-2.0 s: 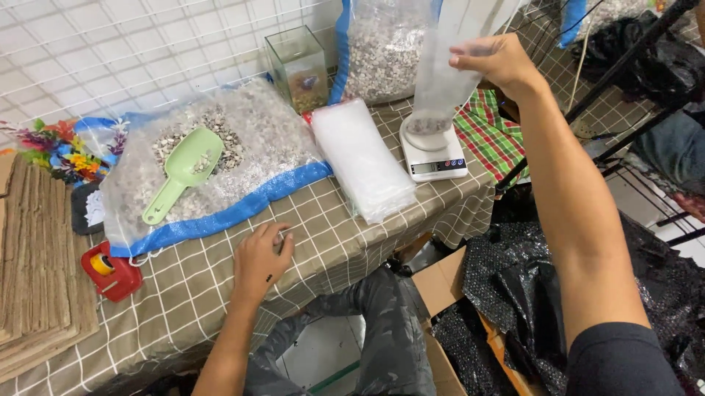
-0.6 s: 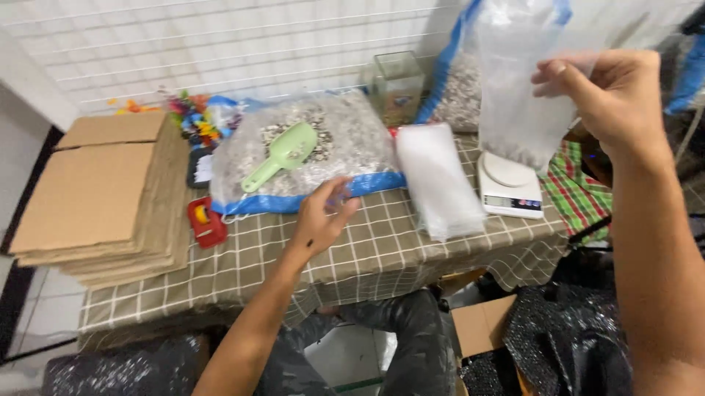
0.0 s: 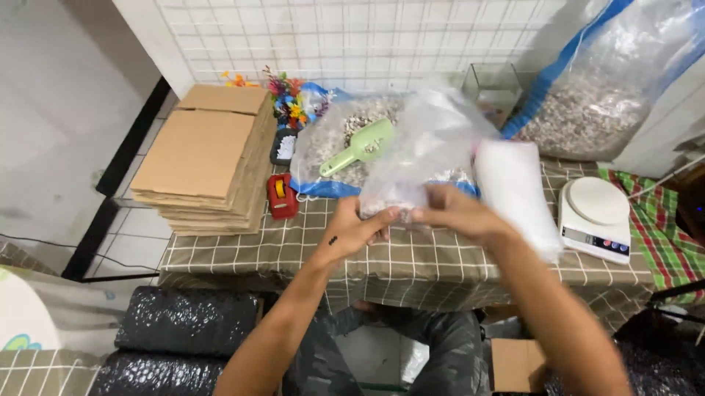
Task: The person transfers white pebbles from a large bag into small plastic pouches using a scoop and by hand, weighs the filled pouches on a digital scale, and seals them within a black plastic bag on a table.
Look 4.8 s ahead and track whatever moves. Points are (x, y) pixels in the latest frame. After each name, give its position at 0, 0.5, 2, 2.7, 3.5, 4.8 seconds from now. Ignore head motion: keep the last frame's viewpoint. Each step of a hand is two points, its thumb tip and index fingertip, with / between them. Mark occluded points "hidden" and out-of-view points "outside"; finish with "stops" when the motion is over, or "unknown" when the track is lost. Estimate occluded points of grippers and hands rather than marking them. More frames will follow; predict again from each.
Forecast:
clear plastic pouch with white pebbles: (416, 156) (373, 136) (387, 121) (392, 121) (403, 104) (398, 105)
left hand: (399, 209)/(388, 225) (381, 179)/(375, 189) (378, 106)/(369, 127) (393, 123)/(387, 139) (400, 89)/(396, 104) (367, 100)/(382, 93)
right hand: (404, 217)/(401, 207) (388, 182)/(388, 188) (399, 122)/(402, 130) (403, 129)/(404, 128) (418, 89)/(412, 104) (420, 81)/(417, 90)

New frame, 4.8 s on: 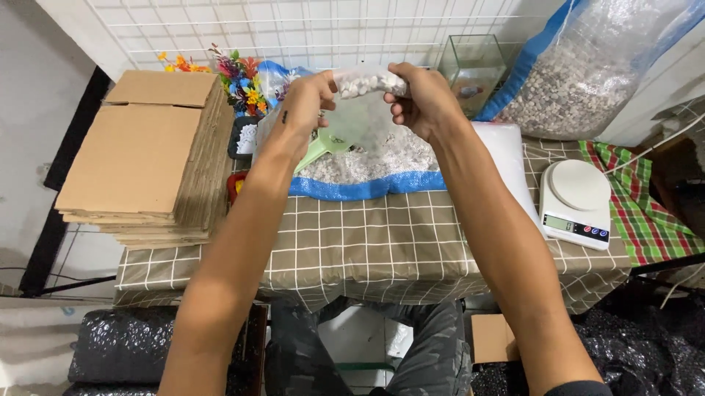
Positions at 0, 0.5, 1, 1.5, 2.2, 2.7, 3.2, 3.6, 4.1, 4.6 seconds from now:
clear plastic pouch with white pebbles: (367, 99) (360, 108) (372, 93) (321, 181) (304, 197) (309, 211) (391, 224) (572, 235) (670, 172) (658, 158)
left hand: (329, 97)/(347, 86) (342, 72)/(348, 97) (367, 115)/(365, 106) (306, 195)/(306, 188) (285, 196)/(288, 194) (289, 195)/(299, 198) (377, 197)/(385, 205) (418, 211)/(411, 180) (372, 227)/(373, 212) (374, 228)/(375, 217)
right hand: (392, 67)/(388, 78) (372, 91)/(379, 120) (394, 162)/(394, 129) (396, 246)/(401, 243) (362, 209)/(361, 208) (365, 128)/(368, 123) (417, 216)/(413, 170) (620, 184)/(608, 186) outside (671, 143)/outside

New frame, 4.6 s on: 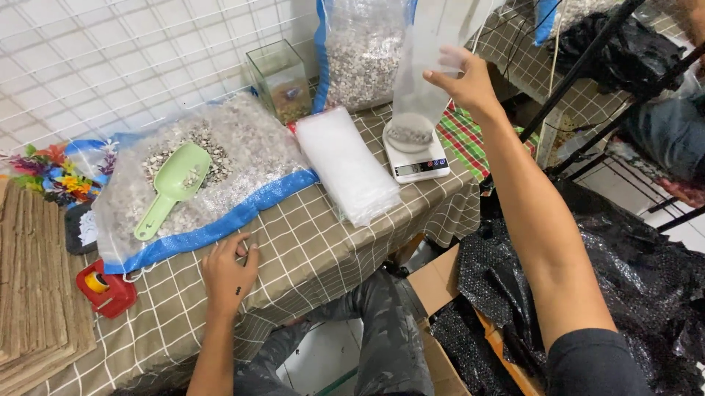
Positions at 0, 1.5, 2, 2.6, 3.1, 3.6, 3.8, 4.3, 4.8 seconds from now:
clear plastic pouch with white pebbles: (427, 88) (377, 94) (231, 206) (176, 195) (160, 233) (181, 226) (208, 238) (194, 195) (204, 180)
left hand: (253, 247)/(252, 237) (253, 236)/(241, 224) (272, 281)/(272, 258) (222, 280)/(219, 265) (245, 290)/(244, 263) (254, 269)/(255, 260) (260, 268)/(264, 250) (235, 198)/(241, 199) (182, 156)/(213, 169)
right hand: (424, 74)/(441, 48) (389, 63)/(379, 66) (221, 162)/(215, 162) (257, 270)/(246, 247) (263, 285)/(257, 264) (260, 272)/(260, 276) (263, 267)/(262, 277) (218, 199)/(222, 210) (217, 161)/(216, 161)

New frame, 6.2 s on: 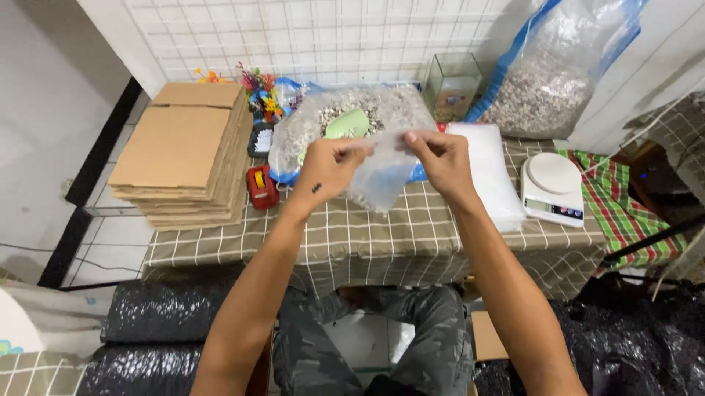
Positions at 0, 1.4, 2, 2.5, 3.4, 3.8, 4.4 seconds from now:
clear plastic pouch with white pebbles: (382, 171) (414, 175) (463, 164) (451, 170) (411, 182) (401, 192) (390, 192)
left hand: (363, 155)/(374, 147) (386, 182)/(381, 99) (404, 236)/(415, 219) (415, 248)/(395, 181) (396, 248)/(404, 217) (399, 241)/(395, 235) (386, 246)/(386, 230)
right hand: (402, 135)/(398, 136) (440, 154)/(428, 158) (508, 133)/(492, 135) (467, 149)/(464, 155) (428, 162)/(420, 160) (411, 171)/(410, 176) (397, 169)/(395, 172)

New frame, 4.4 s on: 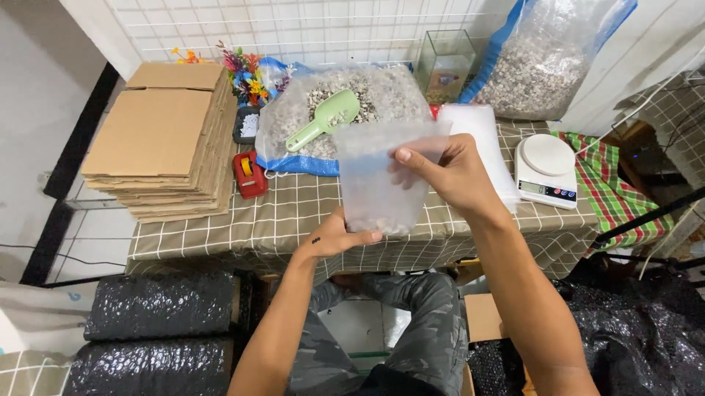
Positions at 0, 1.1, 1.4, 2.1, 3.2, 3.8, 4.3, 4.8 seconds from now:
clear plastic pouch with white pebbles: (386, 178) (372, 191) (380, 200) (361, 183) (363, 172) (393, 213) (380, 211) (366, 187)
left hand: (382, 234)/(381, 217) (358, 213)/(359, 198) (351, 207)/(358, 207) (336, 181)/(323, 177) (335, 182)/(338, 179) (348, 208)/(346, 207) (346, 188)/(350, 186) (343, 177)/(343, 176)
right hand: (394, 153)/(391, 157) (375, 181)/(375, 183) (386, 179)/(385, 180) (373, 156)/(391, 134) (396, 176)/(395, 172) (443, 204)/(441, 201) (414, 186)/(411, 183) (386, 178)/(391, 173)

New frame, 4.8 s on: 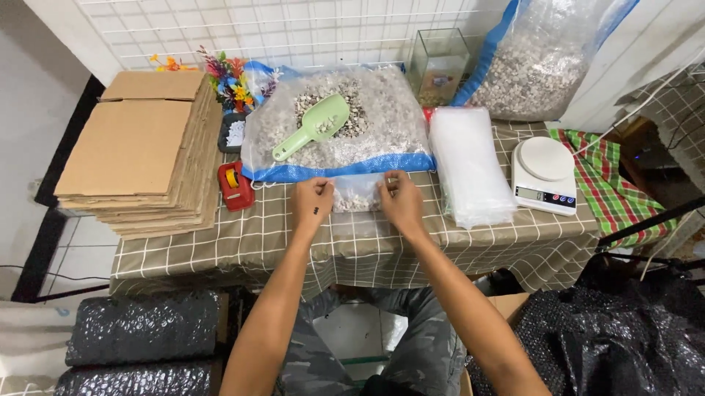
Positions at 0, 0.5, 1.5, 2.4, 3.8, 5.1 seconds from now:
clear plastic pouch with white pebbles: (357, 195) (359, 200) (357, 211) (358, 209) (357, 209) (357, 226)
left hand: (332, 185)/(332, 183) (346, 238)/(352, 228) (345, 230)/(347, 217) (362, 214)/(347, 198) (343, 233)/(345, 220) (346, 251)/(346, 237)
right hand: (377, 185)/(382, 180) (370, 238)/(368, 230) (370, 229)/(369, 214) (361, 220)/(368, 194) (371, 228)/(374, 214) (371, 255)/(378, 250)

